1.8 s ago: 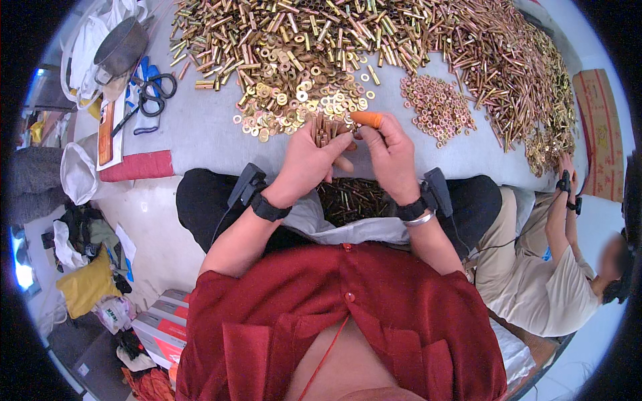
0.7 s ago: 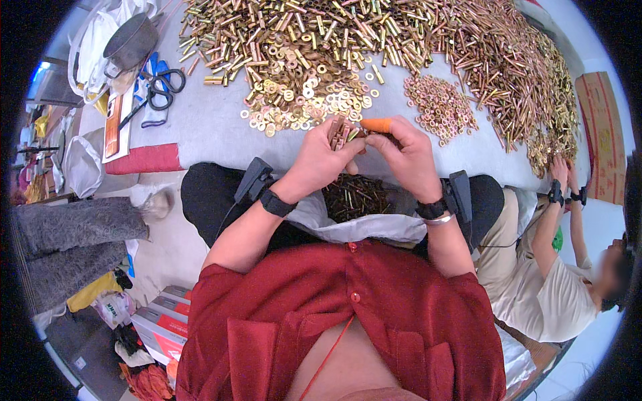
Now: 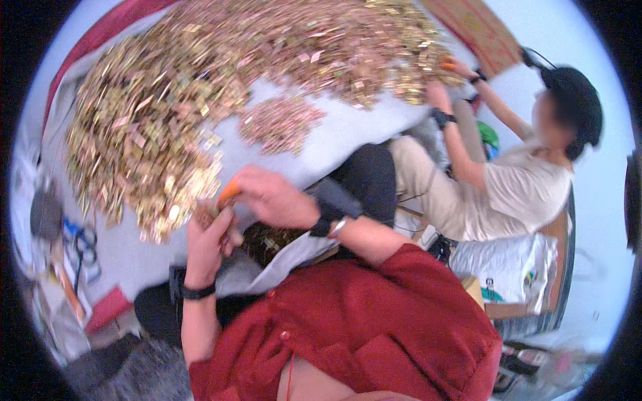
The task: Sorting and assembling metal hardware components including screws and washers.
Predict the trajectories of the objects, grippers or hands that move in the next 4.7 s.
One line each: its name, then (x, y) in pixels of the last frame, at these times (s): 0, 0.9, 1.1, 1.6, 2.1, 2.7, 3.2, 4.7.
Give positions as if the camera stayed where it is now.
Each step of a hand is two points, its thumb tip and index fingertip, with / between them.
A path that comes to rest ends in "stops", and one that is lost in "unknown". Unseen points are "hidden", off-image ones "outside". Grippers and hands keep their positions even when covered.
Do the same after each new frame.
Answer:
bunch of copper-colored bolts: (207, 215) (233, 215) (234, 221) (252, 235) (260, 244) stops
anchor bolt with brass sleeve and nut: hidden hidden (256, 206) hidden hidden (278, 237) (277, 232) hidden
left hand: (230, 207)/(232, 210) (256, 208)/(250, 208) (257, 213)/(252, 212) (273, 228)/(268, 228) (277, 237)/(277, 236) (286, 235)/(279, 230) (287, 235)/(286, 230) (278, 231)/(278, 233)
right hand: (243, 197)/(232, 197) (265, 200)/(262, 194) (274, 195)/(273, 188) (288, 224)/(286, 213) (290, 232)/(282, 224) (295, 233)/(286, 224) (297, 223)/(285, 216) (292, 228)/(284, 222)

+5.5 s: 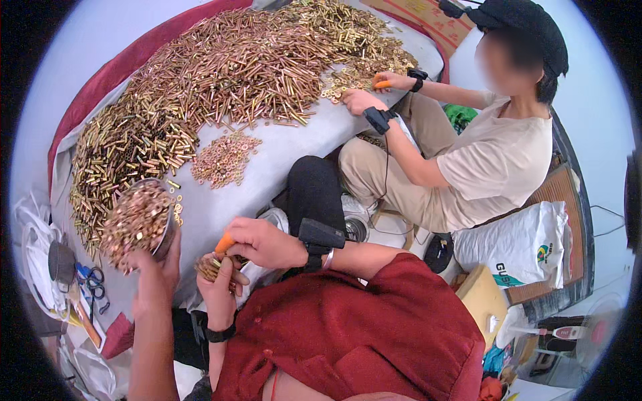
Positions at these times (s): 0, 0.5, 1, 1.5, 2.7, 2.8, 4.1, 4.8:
anchor bolt with brass sleeve and nut: (216, 263) (226, 257) (222, 251) (219, 246) hidden hidden hidden hidden
left hand: (225, 258)/(223, 255) (236, 256)/(233, 252) (229, 249)/(228, 249) (215, 249)/(222, 252) (214, 255)/(214, 258) (212, 257)/(212, 259) (226, 274)/(221, 274) (225, 272)/(223, 273)
right hand: (231, 253)/(226, 250) (243, 251)/(239, 244) (231, 246)/(230, 236) (241, 219)/(221, 238) (250, 188)/(247, 180) (269, 158)/(267, 149) (356, 77)/(366, 66) (340, 76)/(351, 64)

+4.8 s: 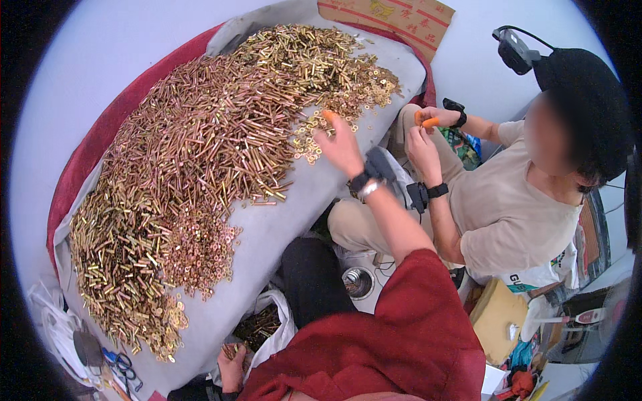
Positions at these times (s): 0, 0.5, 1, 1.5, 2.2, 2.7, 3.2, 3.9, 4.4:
right hand: (317, 133)/(327, 113) (331, 129)/(343, 111) (324, 114)/(339, 105) (307, 138)/(317, 123) (312, 263)/(318, 232) (279, 294)/(277, 267) (269, 313)/(261, 291) (259, 321)/(247, 304) (290, 205)/(295, 176)

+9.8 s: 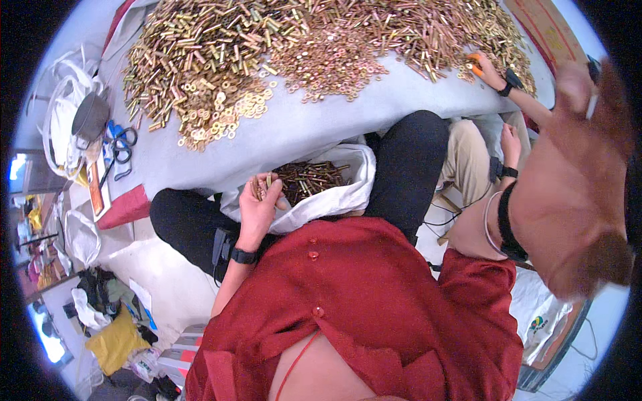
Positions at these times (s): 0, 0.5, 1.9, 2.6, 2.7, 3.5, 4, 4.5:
bunch of copper-colored bolts: (261, 186) (239, 181) (226, 113) (232, 117) (228, 117) (225, 119) (226, 118) (231, 117)
brass sleeve: hidden hidden (290, 78) (301, 163) (312, 167) (470, 219) (395, 55) (286, 102)
left hand: (279, 182)/(274, 178) (250, 165)/(260, 167) (238, 99)/(245, 101) (242, 105)/(249, 110) (241, 104)/(246, 109) (236, 106)/(241, 110) (239, 105)/(246, 107) (246, 107)/(252, 111)
right hand: (602, 215)/(617, 147) (585, 121)/(589, 69) (286, 81)/(276, 64) (322, 140)/(306, 126) (356, 153)/(335, 130) (487, 164)/(435, 76) (390, 66)/(350, 30) (292, 97)/(286, 87)

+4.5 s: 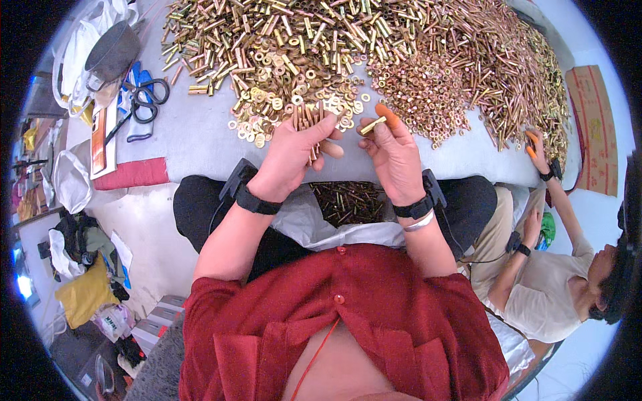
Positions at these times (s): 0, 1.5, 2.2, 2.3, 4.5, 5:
bunch of copper-colored bolts: (307, 120) (312, 121) (325, 131) (324, 131) (323, 130) (339, 137)
brass sleeve: (372, 125) hidden (338, 128) (338, 127) (349, 130) (362, 145)
left hand: (332, 117)/(333, 122) (335, 118)/(339, 117) (346, 138)/(351, 140) (345, 136)/(350, 139) (345, 132)/(348, 134) (357, 144)/(356, 144)
right hand: (383, 125)/(376, 108) (369, 97)/(372, 90) (355, 142)/(355, 130) (355, 142)/(354, 129) (401, 116)/(358, 120) (403, 110)/(366, 116)

